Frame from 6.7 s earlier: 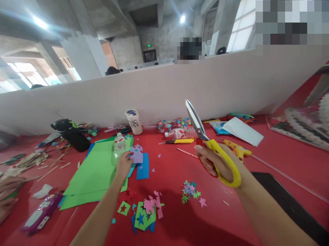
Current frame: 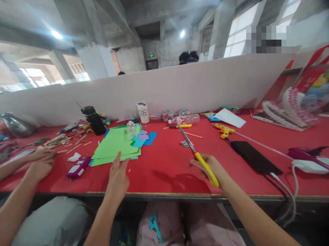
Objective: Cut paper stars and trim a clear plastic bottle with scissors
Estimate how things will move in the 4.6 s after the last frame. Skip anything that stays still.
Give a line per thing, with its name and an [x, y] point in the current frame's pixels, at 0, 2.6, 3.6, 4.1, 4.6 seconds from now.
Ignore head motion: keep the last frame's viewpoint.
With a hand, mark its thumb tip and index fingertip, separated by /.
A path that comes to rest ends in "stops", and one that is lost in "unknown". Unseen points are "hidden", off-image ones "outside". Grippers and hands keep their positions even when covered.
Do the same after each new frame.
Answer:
yellow and red handled scissors: [195, 153] [198, 127] [188, 134] [191, 130] [188, 135]
clear plastic bottle with blue cap: [155, 118] [165, 116] [174, 131] [174, 136] [172, 130]
left hand: [119, 173]/[127, 159] [157, 114]/[156, 116] [171, 138]/[171, 133] [169, 137]/[173, 138] [168, 134]/[168, 133]
right hand: [187, 158]/[187, 155] [189, 129]/[192, 137] [179, 134]/[187, 139] [183, 133]/[187, 137] [179, 138]/[183, 141]

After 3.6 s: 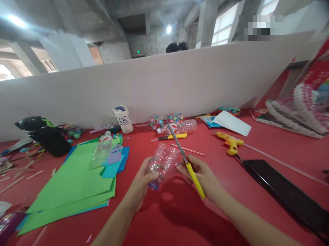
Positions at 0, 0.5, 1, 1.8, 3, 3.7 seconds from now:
yellow and red handled scissors: [187, 163] [191, 157] [187, 164] [176, 183] [179, 190] [173, 193]
clear plastic bottle with blue cap: [163, 163] [164, 170] [160, 160] [127, 153] [124, 157] [129, 157]
left hand: [160, 172]/[159, 159] [156, 170]/[163, 166] [153, 166]/[154, 158] [120, 148]/[122, 147] [120, 153]/[120, 146] [125, 154]/[123, 147]
right hand: [172, 166]/[185, 170] [179, 164]/[185, 167] [172, 171]/[179, 173] [173, 192]/[181, 190] [174, 199]/[180, 203] [167, 202]/[186, 207]

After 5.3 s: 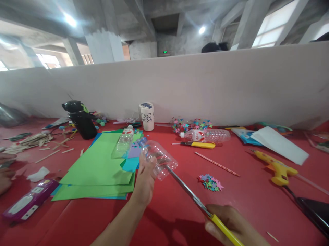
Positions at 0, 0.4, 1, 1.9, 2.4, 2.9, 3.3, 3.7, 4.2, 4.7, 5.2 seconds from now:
yellow and red handled scissors: [205, 209] hidden hidden [217, 197] [210, 194] [209, 203] [209, 199] [214, 192] [209, 194] [208, 193] [215, 190]
clear plastic bottle with blue cap: [160, 159] [161, 159] [162, 160] [161, 155] [162, 156] [162, 162] [158, 156] [158, 152] [164, 154] stops
left hand: [157, 155]/[148, 145] [158, 156]/[148, 144] [156, 155]/[150, 145] [166, 165]/[151, 143] [157, 154]/[151, 149] [153, 151]/[154, 153] [151, 151]/[151, 149] [154, 153]/[148, 147] [159, 157]/[152, 151] [160, 158]/[152, 151] [162, 159]/[153, 151]

